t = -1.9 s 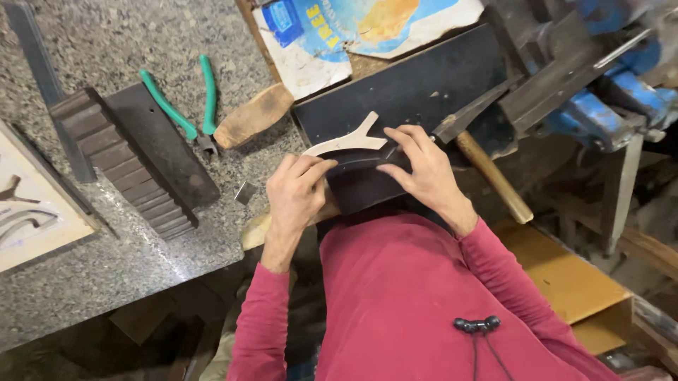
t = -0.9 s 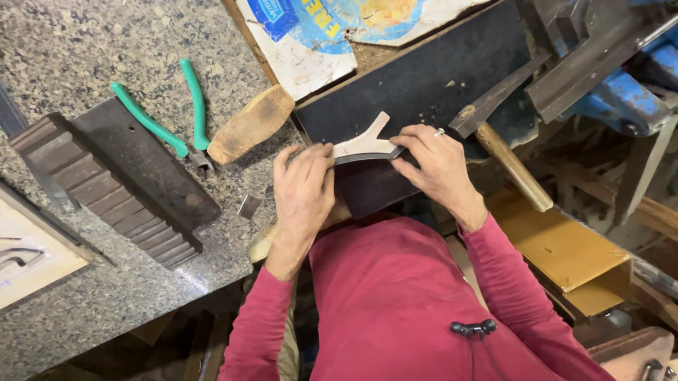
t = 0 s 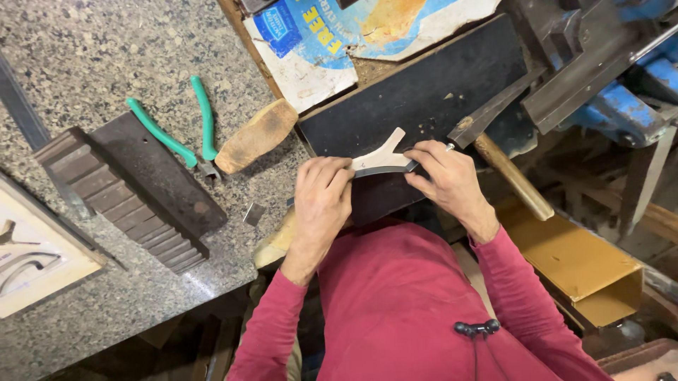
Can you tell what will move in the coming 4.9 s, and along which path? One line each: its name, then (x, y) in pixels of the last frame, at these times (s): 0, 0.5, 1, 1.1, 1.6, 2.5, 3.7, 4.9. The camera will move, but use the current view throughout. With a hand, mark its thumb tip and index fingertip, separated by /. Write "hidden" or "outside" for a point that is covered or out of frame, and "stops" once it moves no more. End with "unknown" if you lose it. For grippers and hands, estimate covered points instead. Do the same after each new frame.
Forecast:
curved steel strip: (366, 171) (374, 172) (396, 175) (433, 167) (580, 92) outside outside outside
long steel bender lever: (646, 182) (646, 182) (646, 182) (646, 182) (646, 182) (630, 182) (611, 179) outside
Y-shaped wooden template: (376, 159) (379, 160) (388, 156) (426, 150) stops
left hand: (347, 178)/(349, 173) (349, 182)/(360, 171) (367, 183)/(379, 169) (396, 184)/(404, 162) (550, 121)/(554, 91) outside outside (643, 100)/outside
right hand: (408, 179)/(409, 155) (409, 180)/(410, 157) (435, 179)/(440, 153) (474, 167)/(490, 141) outside (669, 223)/(677, 230) (634, 214)/(643, 216) outside

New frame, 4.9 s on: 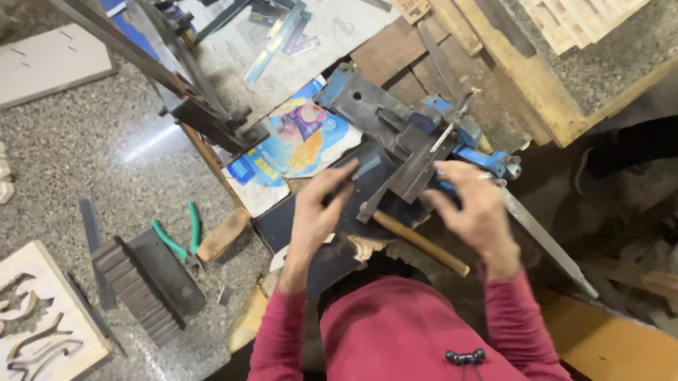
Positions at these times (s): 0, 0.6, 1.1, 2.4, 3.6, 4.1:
curved steel strip: (355, 173) (340, 249) (319, 254) (311, 258) (312, 255) (289, 265)
Y-shaped wooden template: (282, 256) (282, 256) (282, 256) (308, 248) (308, 246) (296, 254)
left hand: (348, 192)/(352, 164) (322, 253)/(336, 240) (303, 264)/(311, 253) (301, 259)/(302, 253) (301, 258)/(303, 252) (275, 281)/(267, 268)
right hand: (428, 194)/(440, 168) (357, 251)/(359, 243) (338, 259)/(338, 252) (336, 261)/(328, 244) (334, 253)/(323, 242) (332, 258)/(319, 248)

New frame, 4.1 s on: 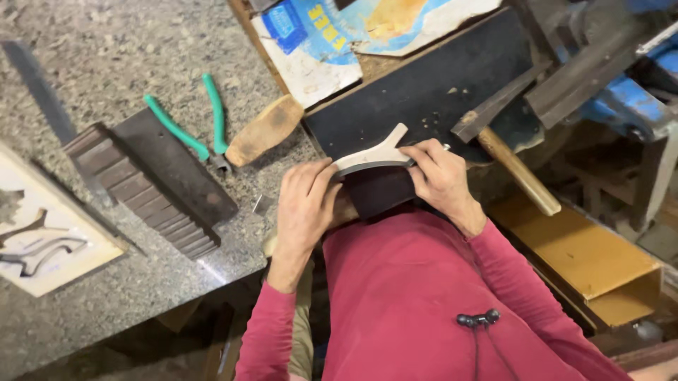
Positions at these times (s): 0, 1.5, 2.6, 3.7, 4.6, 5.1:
curved steel strip: (360, 167) (468, 180) outside outside (591, 113) (392, 163)
long steel bender lever: (659, 182) (659, 182) (635, 176) (621, 181) (652, 178) (652, 178)
Y-shaped wooden template: (373, 155) (397, 148) stops
left hand: (340, 185)/(335, 168) (418, 207)/(423, 180) outside outside (539, 145)/(565, 120) (368, 186)/(368, 181)
right hand: (413, 167)/(404, 152) (546, 162)/(549, 146) (668, 220)/outside (638, 212)/(650, 213) (661, 164)/outside (440, 168)/(446, 153)

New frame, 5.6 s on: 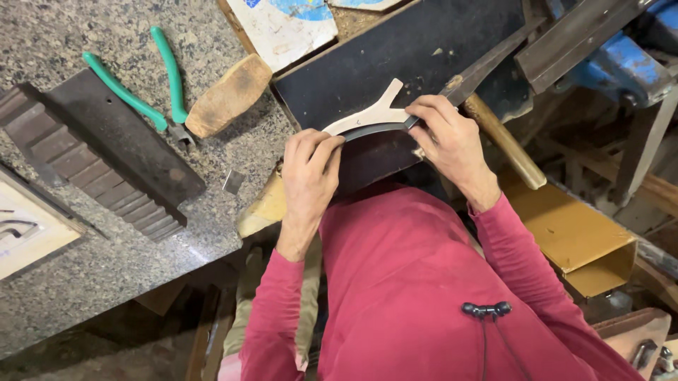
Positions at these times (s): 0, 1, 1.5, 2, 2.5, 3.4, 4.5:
curved steel strip: (363, 130) (354, 127) (346, 126) (342, 127) (359, 136) outside outside
long steel bender lever: (643, 148) (643, 148) (643, 148) (643, 148) (643, 148) (622, 173) (582, 174)
Y-shaped wooden template: (368, 116) (360, 113) (356, 113) (354, 113) (373, 128) stops
left hand: (338, 144)/(338, 136) (330, 139)/(331, 135) (321, 145)/(315, 129) (311, 157)/(314, 136) (320, 163)/(326, 143) outside outside
right hand: (412, 126)/(411, 109) (401, 124)/(398, 104) (396, 114)/(383, 101) (397, 118)/(383, 102) (414, 125)/(401, 113) (608, 209)/(637, 210) (606, 214)/(618, 217)

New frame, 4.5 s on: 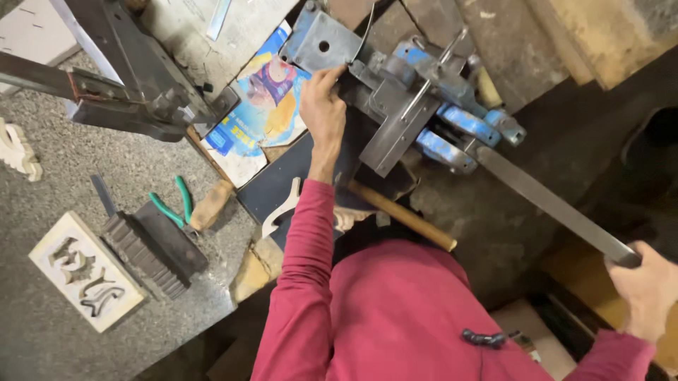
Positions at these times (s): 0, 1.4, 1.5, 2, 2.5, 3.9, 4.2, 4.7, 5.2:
curved steel strip: (363, 40) (291, 221) (285, 227) (284, 217) (286, 213) (284, 215) (286, 223) (329, 189) (371, 77)
long steel bender lever: (567, 215) (621, 190) (621, 190) (621, 190) (621, 190) (621, 190) (621, 190) (621, 190) (592, 228)
Y-shaped wooden template: (285, 206) (285, 206) (285, 206) (288, 208) (298, 205) (321, 201) (299, 222) stops
left hand: (334, 95)/(342, 73) (270, 244)/(266, 234) (266, 246)/(261, 239) (268, 238)/(262, 235) (270, 232)/(265, 229) (267, 232)/(262, 226) (273, 248)/(269, 234) (307, 226)/(302, 211) (349, 116)/(348, 104)
right hand: (598, 254)/(618, 255) (328, 214)/(318, 201) (317, 220)/(308, 209) (315, 209)/(304, 196) (312, 205)/(305, 195) (313, 205)/(304, 194) (316, 201)/(301, 191) (457, 207)/(484, 180) (600, 278)/(624, 283)

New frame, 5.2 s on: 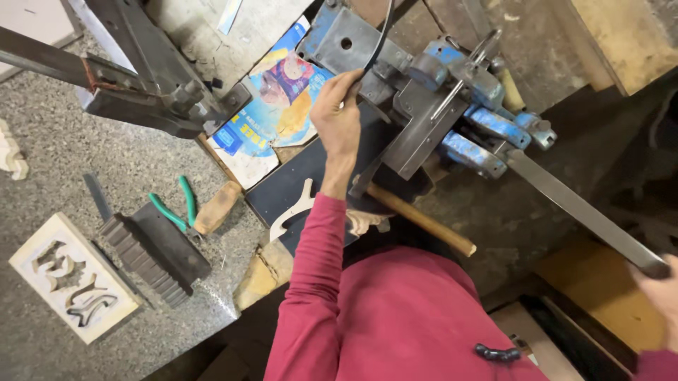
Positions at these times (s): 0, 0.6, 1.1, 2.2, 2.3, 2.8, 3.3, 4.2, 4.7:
curved steel strip: (381, 40) (392, 30) (397, 21) (390, 24) (395, 22) (386, 25) (327, 193) (293, 211) (295, 209)
long steel bender lever: (591, 215) (570, 214) (576, 214) (585, 212) (583, 211) (583, 210) (586, 180) stops
Y-shaped wooden template: (295, 208) (295, 208) (295, 208) (295, 208) (295, 208) (295, 208) (295, 208) (326, 200) (326, 199)
left hand: (355, 85)/(354, 70) (367, 78)/(369, 63) (359, 86)/(366, 63) (362, 84)/(369, 66) (363, 83)/(368, 67) (371, 71)/(366, 59) (291, 226)/(299, 211) (274, 243)/(268, 237) (276, 239)/(272, 233)
right hand: (604, 264)/(627, 268) (606, 249)/(620, 250) (601, 249)/(619, 247) (609, 249)/(628, 248) (610, 248)/(631, 249) (595, 247)/(622, 239) (372, 174)/(359, 157) (325, 201)/(317, 191) (327, 197)/(314, 187)

